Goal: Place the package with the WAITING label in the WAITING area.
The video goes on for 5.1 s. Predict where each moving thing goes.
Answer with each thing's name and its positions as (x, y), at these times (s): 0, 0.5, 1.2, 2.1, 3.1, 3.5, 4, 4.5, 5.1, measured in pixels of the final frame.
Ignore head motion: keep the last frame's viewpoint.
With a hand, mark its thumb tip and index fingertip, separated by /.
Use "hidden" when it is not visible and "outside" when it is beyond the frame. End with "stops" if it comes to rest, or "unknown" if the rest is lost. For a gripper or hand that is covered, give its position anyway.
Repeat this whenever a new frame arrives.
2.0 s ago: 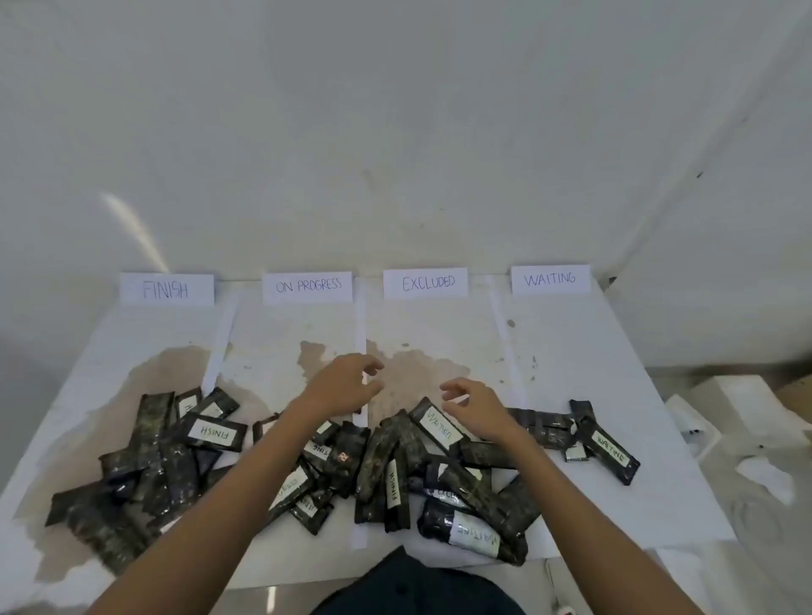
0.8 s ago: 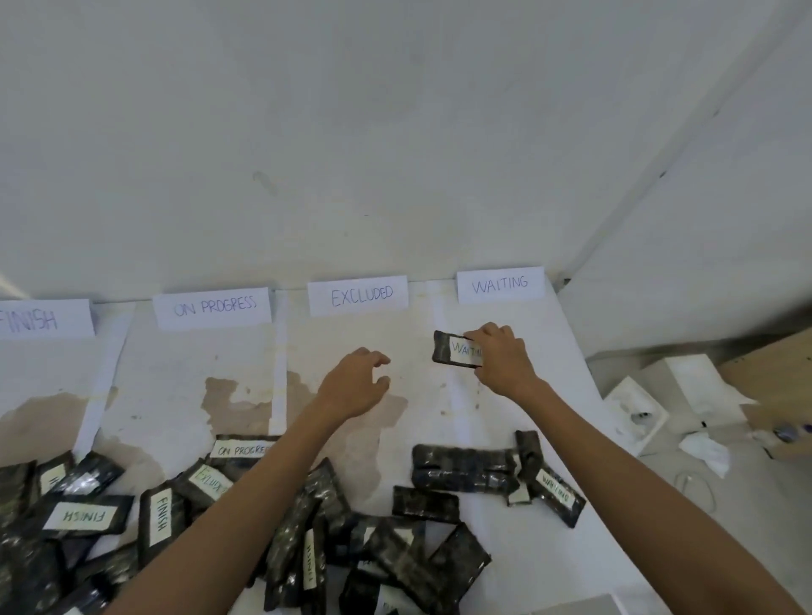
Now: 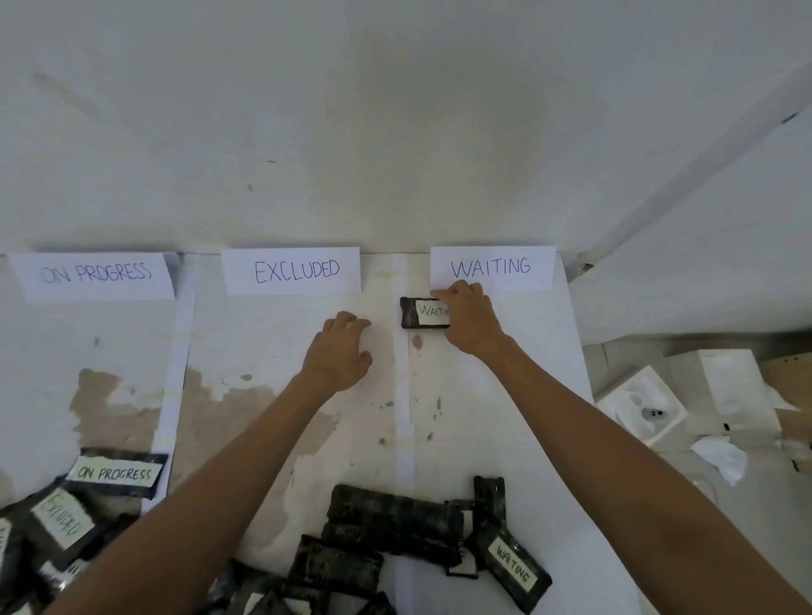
large black WAITING package: (395, 524) (395, 524) (384, 522) (407, 507) (532, 312) stops
small black package with narrow WAITING label: (510, 566) (510, 566) (510, 566) (510, 566) (510, 566) (510, 566) (510, 566) (503, 557) (490, 490)
left hand: (365, 351)/(364, 318) (366, 427)/(372, 396) (298, 552)/(310, 507) (364, 485)/(363, 467) (403, 356)/(395, 328) (406, 357)/(397, 327) (406, 435)/(410, 396) (378, 537)/(388, 490) (355, 500)/(361, 452)
right hand: (454, 323)/(436, 286) (441, 401)/(423, 367) (383, 560)/(385, 503) (393, 553)/(413, 461) (534, 328)/(520, 285) (539, 330)/(530, 282) (526, 434)/(520, 378) (496, 589)/(513, 528) (502, 513)/(498, 459)

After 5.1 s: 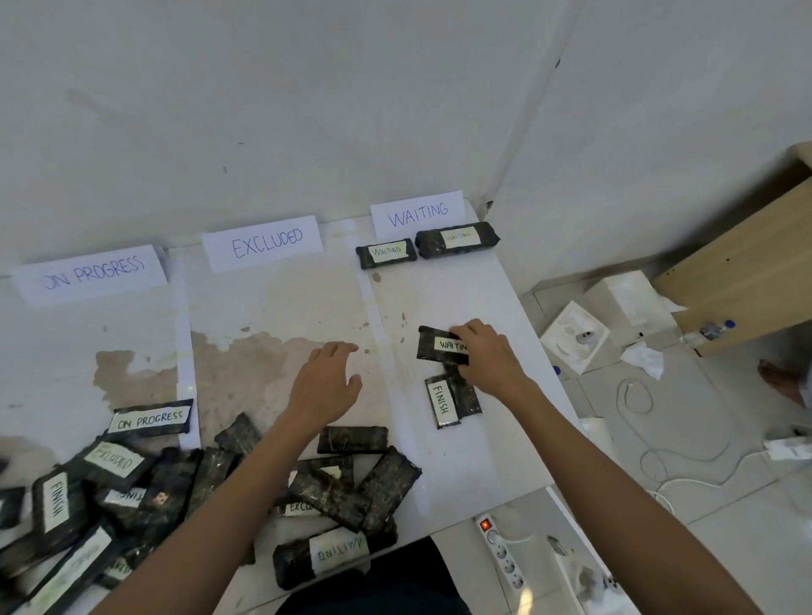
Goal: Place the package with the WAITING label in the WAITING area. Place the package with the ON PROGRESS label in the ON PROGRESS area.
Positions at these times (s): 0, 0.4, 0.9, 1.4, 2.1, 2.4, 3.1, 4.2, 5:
small black package with narrow WAITING label: (450, 345) (410, 297) (398, 289) stops
slim black EXCLUDED package: (463, 391) (463, 391) (463, 391) (463, 391) (445, 351) (440, 353) (351, 366) (328, 278) (322, 276)
left hand: (356, 372)/(352, 343) (344, 330)/(338, 298) (349, 321)/(341, 295) (364, 345)/(359, 319) (432, 380)/(424, 339) (424, 378)/(420, 337) (346, 340)/(357, 332) (325, 289)/(326, 263) (315, 378)/(319, 356)
right hand: (463, 362)/(452, 329) (423, 306)/(410, 281) (415, 289)/(395, 267) (439, 343)/(446, 321) (467, 361)/(460, 322) (470, 370)/(463, 328) (366, 357)/(367, 341) (359, 292)/(357, 282) (362, 382)/(355, 372)

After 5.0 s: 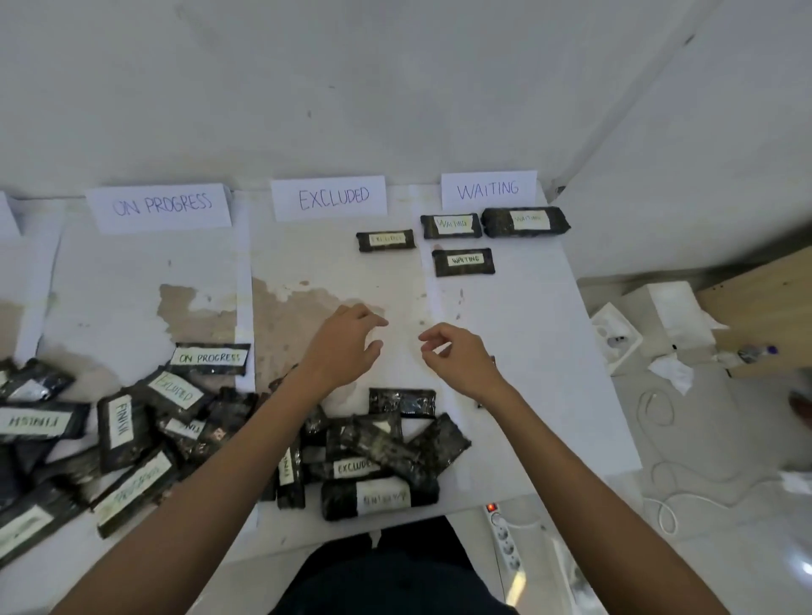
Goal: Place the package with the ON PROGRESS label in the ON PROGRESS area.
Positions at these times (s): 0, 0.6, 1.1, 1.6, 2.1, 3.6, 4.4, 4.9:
small black ON PROGRESS package: (402, 402) (396, 393) (394, 384) (329, 398) (221, 372) (196, 257) stops
longer black ON PROGRESS package: (208, 358) (208, 358) (208, 358) (208, 358) (208, 358) (208, 358) (161, 330) (121, 268)
left hand: (380, 340)/(384, 319) (355, 404)/(359, 383) (358, 398)/(360, 351) (326, 422)/(322, 370) (226, 397)/(209, 350) (196, 316)/(202, 294) (153, 347)/(157, 309) (108, 283)/(110, 249)
right hand: (427, 351)/(420, 340) (418, 404)/(404, 383) (415, 392)/(398, 377) (353, 396)/(332, 377) (269, 360)/(271, 320) (229, 303)/(227, 284) (236, 329)/(240, 315) (233, 325)/(237, 309)

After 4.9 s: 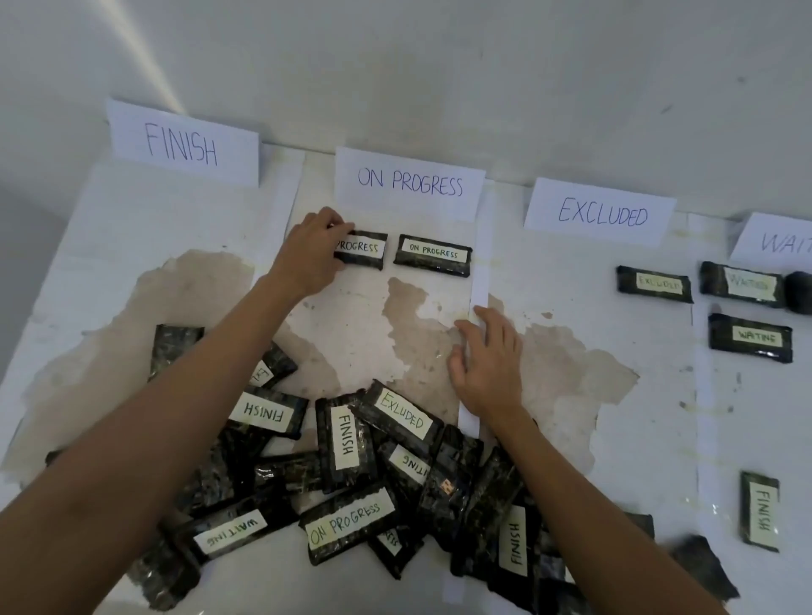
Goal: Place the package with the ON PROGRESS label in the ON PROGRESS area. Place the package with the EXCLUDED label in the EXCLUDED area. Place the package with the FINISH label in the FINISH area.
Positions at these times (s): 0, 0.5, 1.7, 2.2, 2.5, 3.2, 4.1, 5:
wide black EXCLUDED package: (402, 416) (402, 416) (503, 326) (555, 278) (565, 282) (557, 279) stops
small black FINISH package: (761, 511) (761, 511) (761, 511) (761, 511) (761, 511) (769, 505) (476, 395) (239, 230)
left hand: (335, 261)/(344, 222) (369, 318)/(378, 286) (514, 356)/(501, 307) (563, 302)/(557, 257) (569, 312)/(568, 258) (623, 439)/(628, 402) (384, 401)/(385, 353) (183, 268)/(195, 239)
right hand: (459, 347)/(463, 326) (460, 349)/(463, 327) (595, 374)/(591, 353) (589, 371)/(592, 351) (591, 373)/(592, 352) (726, 498)/(770, 480) (477, 420)/(468, 371) (248, 247)/(232, 223)

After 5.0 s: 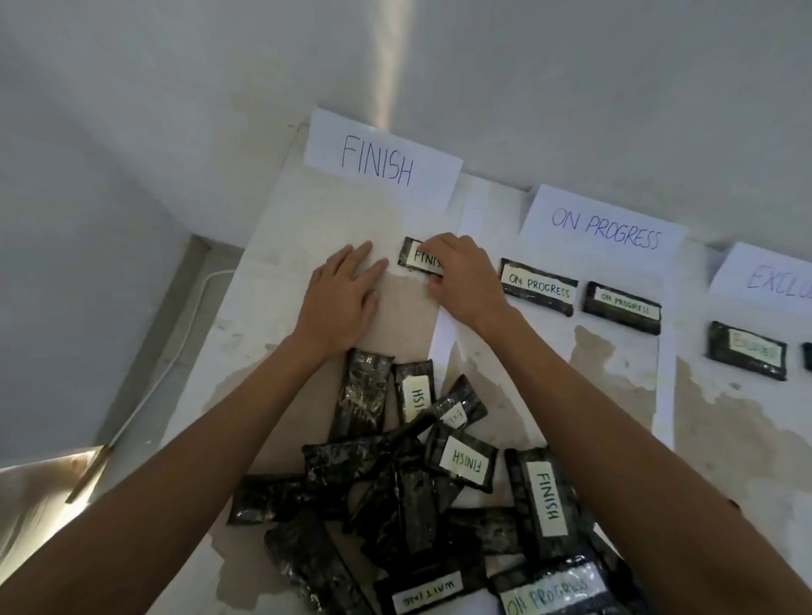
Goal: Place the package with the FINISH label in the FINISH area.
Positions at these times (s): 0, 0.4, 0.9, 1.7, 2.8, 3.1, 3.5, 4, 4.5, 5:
medium black FINISH package: (415, 393) (415, 393) (409, 393) (417, 366) (331, 242) stops
black package with faint EXCLUDED label: (453, 411) (453, 411) (453, 411) (453, 411) (453, 411) (453, 411) (453, 419) (476, 383) (546, 438) (702, 475)
left hand: (374, 290)/(380, 260) (362, 307)/(367, 275) (335, 353)/(341, 318) (369, 354)/(400, 337) (308, 309)/(298, 270) (326, 351)/(324, 313) (329, 359)/(325, 317) (439, 406)/(444, 370) (501, 423)/(523, 389) (665, 425)/(680, 412)
right hand: (439, 277)/(423, 249) (423, 296)/(423, 262) (402, 390)/(417, 363) (438, 395)/(437, 318) (354, 269)/(353, 232) (438, 330)/(410, 311) (483, 425)/(451, 392) (494, 419)/(502, 402) (572, 434)/(596, 378) (703, 494)/(696, 423)

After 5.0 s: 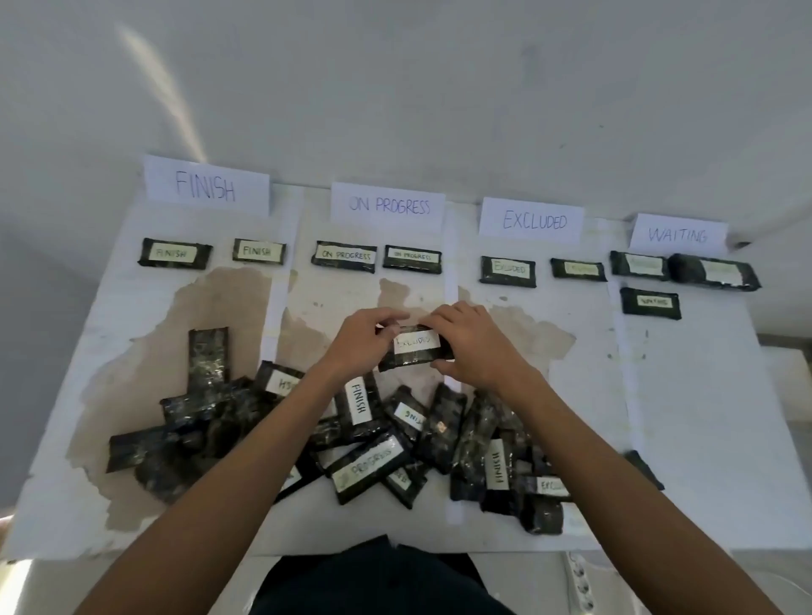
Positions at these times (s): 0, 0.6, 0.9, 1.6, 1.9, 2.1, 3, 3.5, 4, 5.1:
black package with faint EXCLUDED label: (415, 346) (495, 305) stops
black FINISH package with red sticker: (441, 427) (441, 427) (441, 427) (437, 430) (453, 419) (458, 423) (440, 427) (448, 400) (370, 357) (248, 290)
left hand: (395, 322)/(410, 312) (446, 323)/(444, 294) (441, 330)/(442, 305) (405, 409)/(406, 381) (408, 409)/(408, 399) (429, 416)/(430, 409) (435, 396)/(423, 367) (417, 399)/(439, 377) (337, 345)/(328, 316) (171, 339)/(172, 318)
right hand: (434, 362)/(422, 318) (507, 318)/(506, 290) (512, 321)/(505, 292) (441, 438)/(435, 382) (471, 421)/(466, 409) (483, 445)/(484, 437) (462, 431)/(464, 395) (465, 416)/(481, 342) (390, 376)/(373, 325) (269, 315)/(267, 280)

